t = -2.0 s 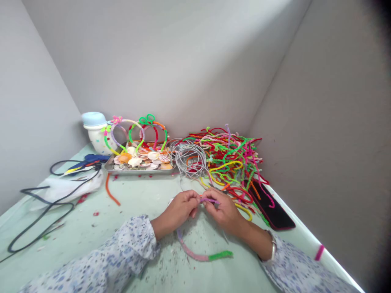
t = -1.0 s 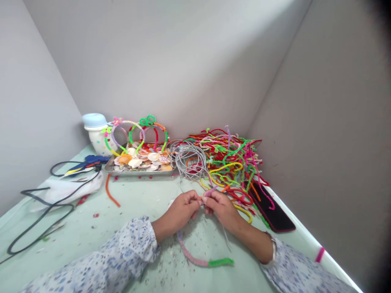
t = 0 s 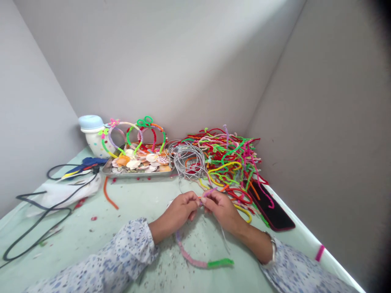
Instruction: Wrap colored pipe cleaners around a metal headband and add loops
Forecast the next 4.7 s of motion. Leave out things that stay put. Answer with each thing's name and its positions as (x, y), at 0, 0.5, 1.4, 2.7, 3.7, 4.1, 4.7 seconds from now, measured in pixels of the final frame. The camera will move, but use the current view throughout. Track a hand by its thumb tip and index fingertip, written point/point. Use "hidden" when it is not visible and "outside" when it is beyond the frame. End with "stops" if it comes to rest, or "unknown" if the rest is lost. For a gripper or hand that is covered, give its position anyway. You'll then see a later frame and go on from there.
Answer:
purple pipe cleaner: (206, 195) (204, 200) (201, 213) (205, 220) (203, 210) stops
right hand: (203, 198)/(202, 201) (203, 201)/(200, 206) (207, 210)/(198, 209) (204, 207)/(204, 212) stops

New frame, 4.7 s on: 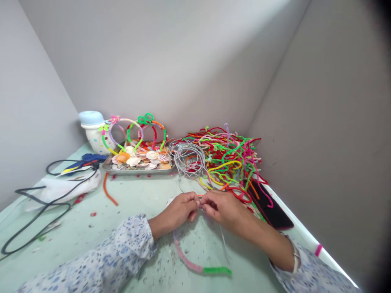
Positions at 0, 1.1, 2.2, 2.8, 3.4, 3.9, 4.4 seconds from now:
metal headband with green and pink wrapping: (185, 260) (185, 247) (187, 252) (179, 255) (173, 256) (188, 249) (187, 250)
purple pipe cleaner: (202, 208) (198, 196) (200, 198) (200, 200) (200, 201) (203, 191) (202, 193)
left hand: (200, 204)/(200, 209) (195, 193)/(195, 198) (200, 194)/(196, 203) (201, 197)/(197, 206) (203, 202)/(199, 210) (203, 195)/(197, 204) (201, 196)/(198, 203)
right hand: (207, 204)/(203, 208) (208, 196)/(207, 201) (204, 199)/(201, 200) (204, 203)/(201, 202) (209, 206)/(200, 206) (212, 187)/(210, 186) (202, 199)/(203, 201)

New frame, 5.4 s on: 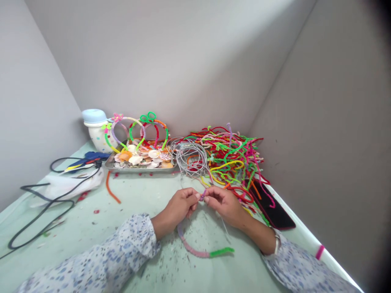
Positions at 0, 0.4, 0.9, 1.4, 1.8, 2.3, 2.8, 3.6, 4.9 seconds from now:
purple pipe cleaner: (203, 195) (203, 196) (203, 196) (203, 198) (202, 205) (200, 209) (201, 208) (203, 209) (200, 197)
right hand: (205, 199)/(203, 199) (204, 202)/(204, 199) (204, 201)/(204, 200) (205, 201)/(204, 201) (207, 203)/(203, 204) (215, 209)/(204, 211) (205, 196)/(206, 202) (206, 207)/(203, 205) (203, 199)/(202, 201)

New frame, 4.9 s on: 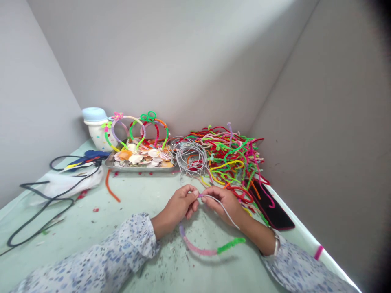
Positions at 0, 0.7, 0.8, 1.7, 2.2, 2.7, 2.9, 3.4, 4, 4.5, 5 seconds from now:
metal headband with green and pink wrapping: (190, 246) (188, 250) (187, 250) (180, 254) (189, 248) (189, 245) (190, 245) (190, 244) (187, 247) (186, 253) (187, 251)
left hand: (200, 191)/(198, 198) (203, 194)/(199, 203) (203, 194)/(199, 203) (205, 197)/(199, 205) (203, 195)/(200, 204) (200, 193)/(199, 201) (201, 193)/(200, 200) (201, 194)/(200, 202) (202, 197)/(201, 204) (204, 199)/(203, 206) (204, 196)/(204, 204)
right hand: (203, 198)/(202, 200) (205, 201)/(203, 202) (205, 201)/(203, 202) (208, 207)/(203, 208) (207, 199)/(203, 193) (211, 187)/(214, 201) (206, 192)/(210, 206) (206, 195)/(204, 198) stops

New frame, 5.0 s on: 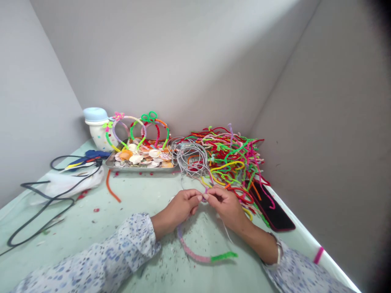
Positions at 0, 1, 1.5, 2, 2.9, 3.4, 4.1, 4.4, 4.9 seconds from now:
metal headband with green and pink wrapping: (188, 251) (190, 249) (188, 252) (188, 254) (190, 251) (191, 255) (191, 255) (193, 255) (194, 256)
purple pipe cleaner: (205, 196) (203, 196) (202, 199) (204, 205) (205, 204) (205, 207) (205, 208) (206, 207) (205, 202)
left hand: (205, 197)/(205, 204) (205, 200)/(203, 203) (202, 201)/(201, 208) (201, 205)/(202, 211) (204, 200)/(202, 207) (206, 199)/(202, 208) (203, 200)/(202, 208) stops
right hand: (206, 194)/(204, 199) (207, 200)/(205, 199) (206, 202)/(202, 203) (211, 203)/(202, 207) (208, 202)/(208, 203) (207, 202)/(207, 201) stops

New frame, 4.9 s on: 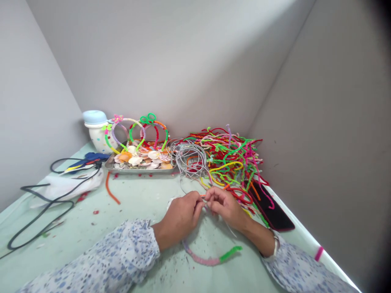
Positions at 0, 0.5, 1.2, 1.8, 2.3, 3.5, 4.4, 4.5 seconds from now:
metal headband with green and pink wrapping: (194, 256) (195, 254) (194, 254) (195, 252) (195, 252) (189, 252) (185, 257) (186, 256)
right hand: (208, 203)/(206, 200) (209, 203)/(207, 200) (207, 203)/(206, 201) (209, 193)/(205, 198) (205, 193)/(208, 209) (204, 194)/(204, 203) stops

